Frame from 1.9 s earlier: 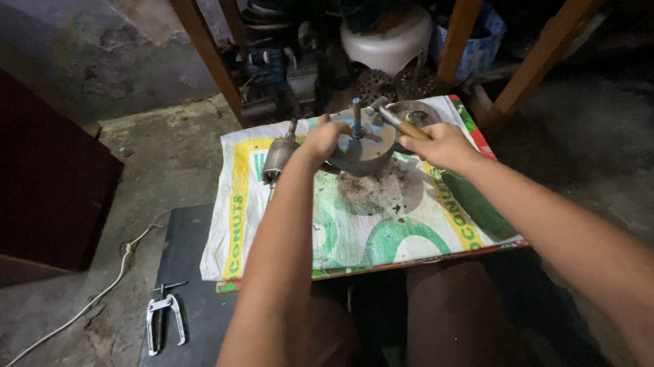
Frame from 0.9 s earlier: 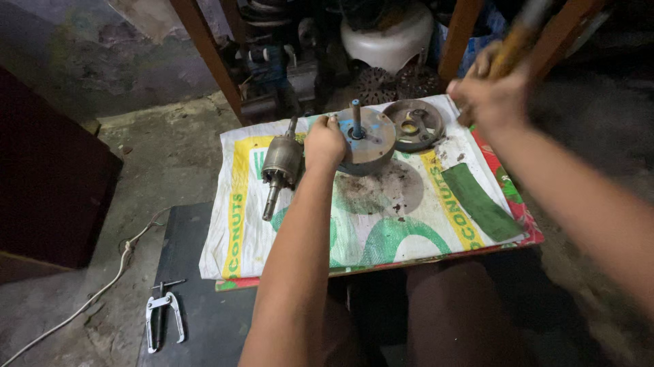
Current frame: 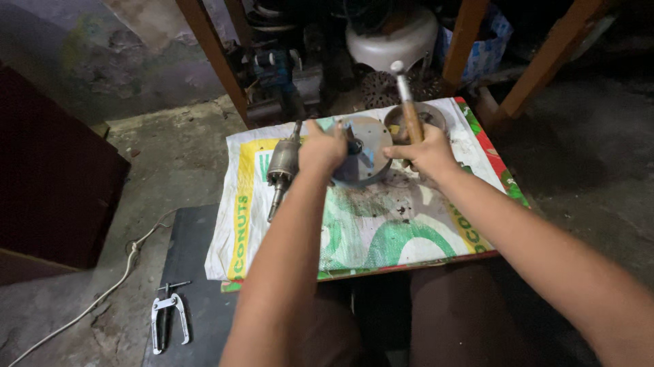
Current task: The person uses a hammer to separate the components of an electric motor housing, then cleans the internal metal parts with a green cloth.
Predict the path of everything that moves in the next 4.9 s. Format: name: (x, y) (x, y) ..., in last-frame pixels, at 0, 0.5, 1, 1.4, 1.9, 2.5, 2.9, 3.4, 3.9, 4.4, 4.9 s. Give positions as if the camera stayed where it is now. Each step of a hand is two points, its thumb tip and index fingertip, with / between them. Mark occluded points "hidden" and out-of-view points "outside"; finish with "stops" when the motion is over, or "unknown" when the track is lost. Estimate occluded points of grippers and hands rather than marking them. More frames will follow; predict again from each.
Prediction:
wooden-handled hammer: (411, 115) (465, 91) (430, 133) (427, 161) (432, 159) (430, 160) (422, 158) (431, 159) (415, 149) stops
round blue-grey motor housing with shaft: (359, 151) (370, 141) (369, 144) (370, 140) (369, 140) (360, 140) (360, 136) (366, 139) (366, 141) (362, 139) (364, 147)
left hand: (342, 123)/(314, 126) (345, 117)/(329, 120) (345, 117)/(330, 120) (345, 115)/(333, 119) (344, 114)/(333, 120) (333, 117)/(324, 125) (333, 113)/(325, 124) (341, 113)/(332, 123) (342, 113)/(332, 121) (336, 114)/(329, 121) (343, 117)/(314, 127)
right hand: (385, 152)/(403, 139) (447, 124)/(461, 111) (449, 158)/(446, 138) (423, 186)/(433, 181) (424, 176)/(430, 182) (419, 179)/(431, 186) (416, 175)/(426, 178) (427, 177)/(424, 171) (435, 165)/(431, 154) (443, 164)/(441, 146) (412, 172)/(419, 162)

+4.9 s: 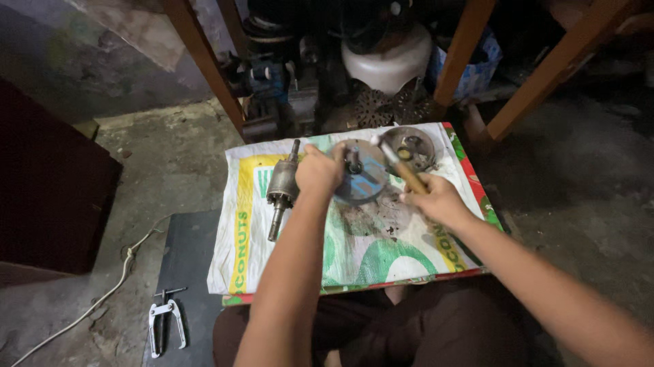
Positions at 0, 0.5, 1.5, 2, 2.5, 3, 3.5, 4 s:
wooden-handled hammer: (408, 174) (409, 148) (424, 148) (409, 159) (403, 178) (412, 180) (442, 117) (399, 156)
left hand: (340, 143)/(311, 150) (325, 140)/(320, 141) (327, 139)/(325, 142) (326, 140)/(323, 144) (332, 140)/(328, 134) (330, 136)/(327, 146) (329, 138)/(328, 147) (326, 139)/(326, 147)
right hand: (401, 200)/(408, 189) (424, 171)/(421, 152) (421, 170)/(417, 139) (414, 173)/(411, 145) (409, 194)/(409, 175) (429, 186)/(412, 196) (454, 136)/(444, 149) (417, 164)/(411, 186)

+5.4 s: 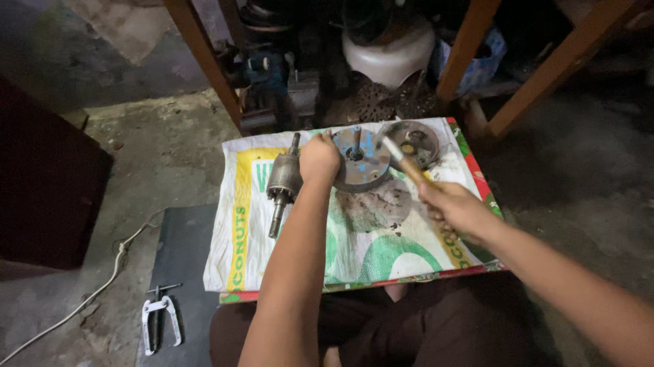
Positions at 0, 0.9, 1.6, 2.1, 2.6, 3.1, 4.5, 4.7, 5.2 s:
wooden-handled hammer: (415, 173) (464, 114) (423, 149) (407, 170) (422, 173) (418, 196) stops
left hand: (327, 133)/(325, 141) (333, 129)/(329, 135) (324, 134)/(310, 144) (335, 134)/(330, 130) (330, 137)/(326, 137) (360, 114)/(364, 135) (366, 107)/(364, 133) (379, 110)/(381, 133) (373, 106)/(367, 134)
right hand: (420, 186)/(424, 204) (459, 144)/(445, 151) (438, 152)/(430, 180) (417, 180)/(416, 195) (405, 167)/(411, 150) (363, 136)/(354, 133) (415, 153)/(414, 157) (369, 126)/(365, 127) (412, 164)/(408, 171)

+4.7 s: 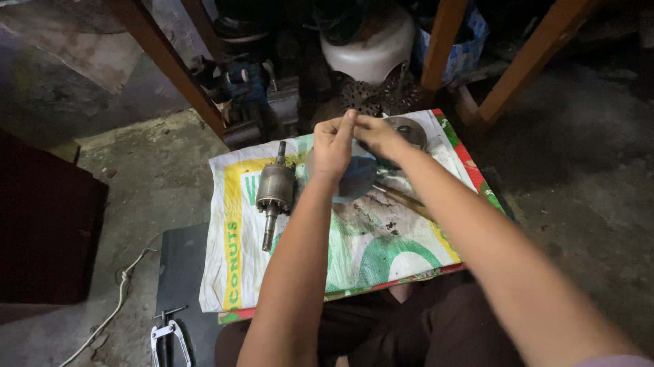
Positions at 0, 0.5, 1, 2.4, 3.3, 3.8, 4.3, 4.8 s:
round blue-grey motor housing with shaft: (350, 172) (349, 167) (342, 167) (337, 174) (342, 191) (348, 173) (352, 181) (353, 186)
thin metal scraping tool: hidden hidden hidden (369, 160) (394, 159) (382, 162) (383, 172) (380, 180)
left hand: (352, 113)/(358, 136) (345, 109)/(344, 138) (329, 112)/(337, 136) (326, 126)/(329, 152) (360, 185)/(315, 151) (343, 190)/(323, 143) (356, 137)/(339, 146) (358, 144)/(348, 151)
right hand: (348, 128)/(345, 130) (394, 162)/(392, 170) (371, 160)/(364, 161) (370, 187)/(366, 171) (398, 171)/(400, 161) (392, 174)/(394, 167) (389, 178)/(390, 185) (385, 182)/(391, 184)

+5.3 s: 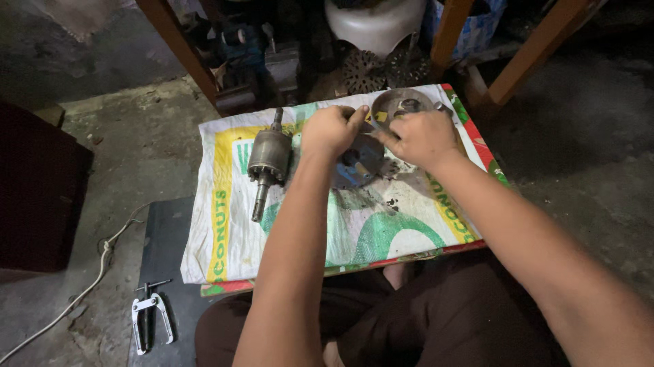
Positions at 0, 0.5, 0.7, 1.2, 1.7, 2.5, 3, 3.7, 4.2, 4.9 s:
round blue-grey motor housing with shaft: (355, 158) (354, 157) (354, 157) (347, 150) (340, 153) (344, 157) (347, 148) (346, 150) (346, 151) (339, 155)
thin metal scraping tool: (379, 125) (384, 158) (385, 144) (385, 151) (378, 159) hidden hidden hidden (357, 176) (355, 176)
left hand: (366, 110)/(355, 121) (361, 111)/(350, 121) (354, 109)/(345, 118) (313, 136)/(317, 135) (320, 150)/(314, 144) (324, 155)/(325, 149) (348, 160)/(341, 159) (345, 161)/(333, 151) (345, 163)/(332, 150) (330, 158)/(301, 149)
right hand: (377, 144)/(399, 140) (385, 151)/(407, 151) (390, 146)/(406, 152) (395, 152)/(397, 149) (383, 160)/(394, 163) (371, 180)/(384, 179) (377, 165)/(387, 167) (369, 168)/(378, 166) (362, 175)/(371, 175) (369, 170)/(375, 168)

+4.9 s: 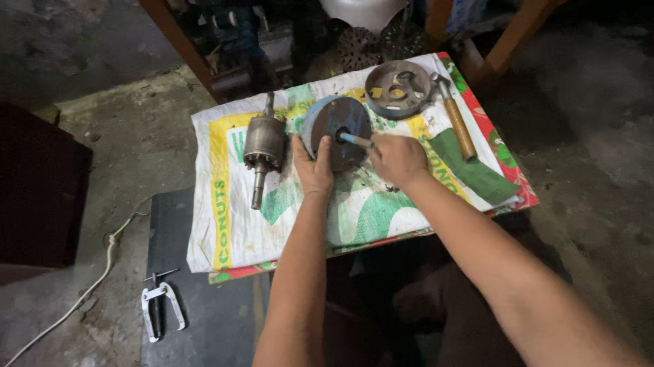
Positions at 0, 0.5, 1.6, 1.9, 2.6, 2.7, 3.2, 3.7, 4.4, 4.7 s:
left hand: (327, 136)/(297, 129) (324, 138)/(306, 128) (340, 102)/(318, 99) (340, 103)/(320, 100) (343, 104)/(322, 101) (342, 100)/(321, 98) (342, 105)/(321, 102) stops
right hand: (368, 145)/(373, 144) (360, 152)/(362, 147) (373, 133)/(384, 141) (375, 133)/(385, 140) (371, 139)/(379, 143) (369, 141)/(382, 146) (368, 143)/(376, 145) (371, 143)/(378, 145) (368, 151)/(378, 151) (368, 146)/(378, 148)

